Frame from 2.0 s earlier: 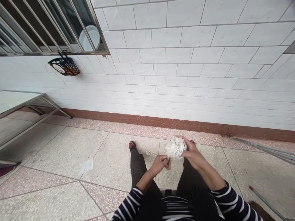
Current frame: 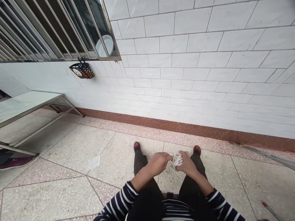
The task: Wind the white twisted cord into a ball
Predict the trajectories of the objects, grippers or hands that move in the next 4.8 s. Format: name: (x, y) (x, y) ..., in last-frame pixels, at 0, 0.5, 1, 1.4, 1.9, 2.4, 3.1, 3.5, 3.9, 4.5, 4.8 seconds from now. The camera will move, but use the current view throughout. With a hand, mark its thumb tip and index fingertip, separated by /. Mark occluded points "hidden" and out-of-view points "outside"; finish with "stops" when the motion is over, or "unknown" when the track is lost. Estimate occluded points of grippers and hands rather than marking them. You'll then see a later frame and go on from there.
ball of white twisted cord: (177, 161) (189, 146) (179, 148) (178, 140) (181, 145) (190, 133) (177, 163) (181, 149) (178, 149) (183, 137) (188, 131)
free end of white twisted cord: (172, 160) (175, 166) (164, 157) (172, 150) (173, 131) (179, 150) (169, 145) (172, 147) (174, 150) (177, 153) (174, 151)
left hand: (167, 160)/(172, 162) (172, 171)/(172, 177) (163, 163)/(165, 162) (172, 151)/(175, 156) (170, 131)/(173, 133) (174, 153)/(178, 157) (172, 144)/(175, 147) (172, 143)/(176, 141) (173, 149)/(176, 148) (175, 157)/(177, 163) (170, 160)/(172, 164)
right hand: (177, 166)/(177, 153) (188, 151)/(193, 139) (179, 157)/(182, 138) (175, 150)/(181, 133) (179, 154)/(188, 133) (184, 141)/(195, 127) (184, 169)/(174, 151) (187, 156)/(178, 140) (184, 158)/(177, 136) (182, 144)/(186, 130) (187, 138)/(193, 124)

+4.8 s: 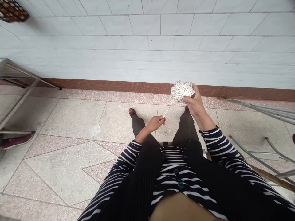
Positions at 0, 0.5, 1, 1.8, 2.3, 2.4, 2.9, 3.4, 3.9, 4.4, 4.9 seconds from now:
ball of white twisted cord: (182, 90) (199, 80) (177, 92) (172, 113) (182, 94) (178, 105) (175, 110) (169, 119) (174, 104) (179, 94) (188, 84)
free end of white twisted cord: (166, 112) (164, 100) hidden hidden (171, 120) (169, 118) (165, 122) (163, 114) (165, 115) (168, 116) (168, 114)
left hand: (163, 120)/(165, 124) (155, 109)/(158, 109) (174, 99)/(175, 102) (165, 106)/(169, 108) (167, 126)/(167, 131) (166, 120)/(166, 123) (167, 121)/(169, 125) (163, 112)/(164, 115) (169, 115)/(170, 120) (167, 120)/(166, 126) (163, 123)/(166, 127)
right hand: (181, 98)/(188, 82) (200, 88)/(209, 62) (179, 99)/(181, 81) (176, 122)/(173, 105) (178, 103)/(187, 89) (176, 113)/(180, 99) (177, 117)/(177, 102) (171, 124)/(168, 113) (175, 111)/(174, 95) (176, 102)/(182, 87) (183, 94)/(192, 73)

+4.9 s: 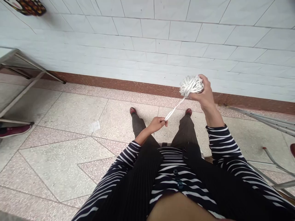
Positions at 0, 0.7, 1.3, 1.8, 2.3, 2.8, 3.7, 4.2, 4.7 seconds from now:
ball of white twisted cord: (192, 86) (177, 111) (174, 111) (177, 110) (169, 124) (171, 121) (180, 97) (172, 121) hidden
free end of white twisted cord: (170, 114) (165, 113) (165, 113) (162, 122) (163, 116) (164, 117) (166, 119) (149, 118) (167, 137)
left hand: (165, 122)/(167, 126) (167, 112)/(167, 117) (169, 115)/(166, 119) (169, 121)/(165, 126) (166, 114)/(162, 118) (165, 117)/(167, 114) (168, 123)/(168, 127) (148, 116)/(149, 119) (170, 141)/(168, 148)
right hand: (186, 96)/(196, 76) (181, 117)/(176, 102) (172, 117)/(174, 104) (177, 117)/(178, 104) (174, 129)/(166, 117) (175, 125)/(169, 112) (182, 101)/(179, 92) (174, 118)/(172, 119) unknown

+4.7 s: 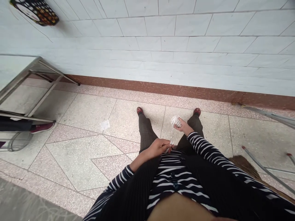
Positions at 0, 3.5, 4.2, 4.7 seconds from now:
free end of white twisted cord: (171, 142) (170, 134) (178, 132) (175, 132)
left hand: (174, 146)/(173, 153) (172, 131)/(173, 134) (169, 132)/(172, 126) (172, 127)/(176, 129)

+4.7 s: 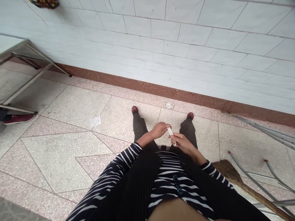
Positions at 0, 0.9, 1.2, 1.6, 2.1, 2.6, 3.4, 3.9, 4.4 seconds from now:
free end of white twisted cord: (171, 133) (167, 128) (170, 127) (168, 125) (169, 127) (167, 130) (167, 131) (172, 116) (169, 127)
left hand: (167, 127)/(171, 130) (168, 121)/(164, 128) (166, 123)/(166, 126) (165, 127)/(169, 128) (163, 132)/(168, 133) (163, 129)/(166, 129) (163, 125)/(165, 128) (164, 125)/(165, 128) (164, 123)/(165, 125)
right hand: (171, 135)/(169, 139) (168, 134)/(164, 136) (171, 126)/(166, 129) (168, 126)/(163, 126) (170, 127)/(168, 128) (167, 135)/(161, 132) (164, 143)/(162, 133) (170, 128)/(169, 111) (171, 140)/(162, 125)

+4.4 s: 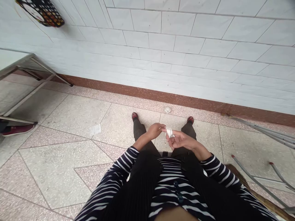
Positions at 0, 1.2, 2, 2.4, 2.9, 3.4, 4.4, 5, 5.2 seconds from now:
free end of white twisted cord: (170, 133) (171, 131) (175, 124) (168, 139) (171, 134) (174, 128) (179, 117) stops
left hand: (165, 128)/(166, 131) (166, 128)/(168, 130) (170, 138)/(169, 141) (166, 134)/(168, 137) (168, 137)/(168, 140) (165, 137)/(167, 138) (169, 132)/(168, 136) (172, 120)/(174, 113) (174, 117)/(177, 112)
right hand: (172, 146)/(163, 131) (175, 145)/(165, 128) (173, 137)/(170, 121) (169, 152)/(165, 144) (172, 144)/(166, 133) (172, 142)/(170, 126) (178, 132)/(175, 112) (180, 124)/(175, 115) (179, 124)/(176, 118)

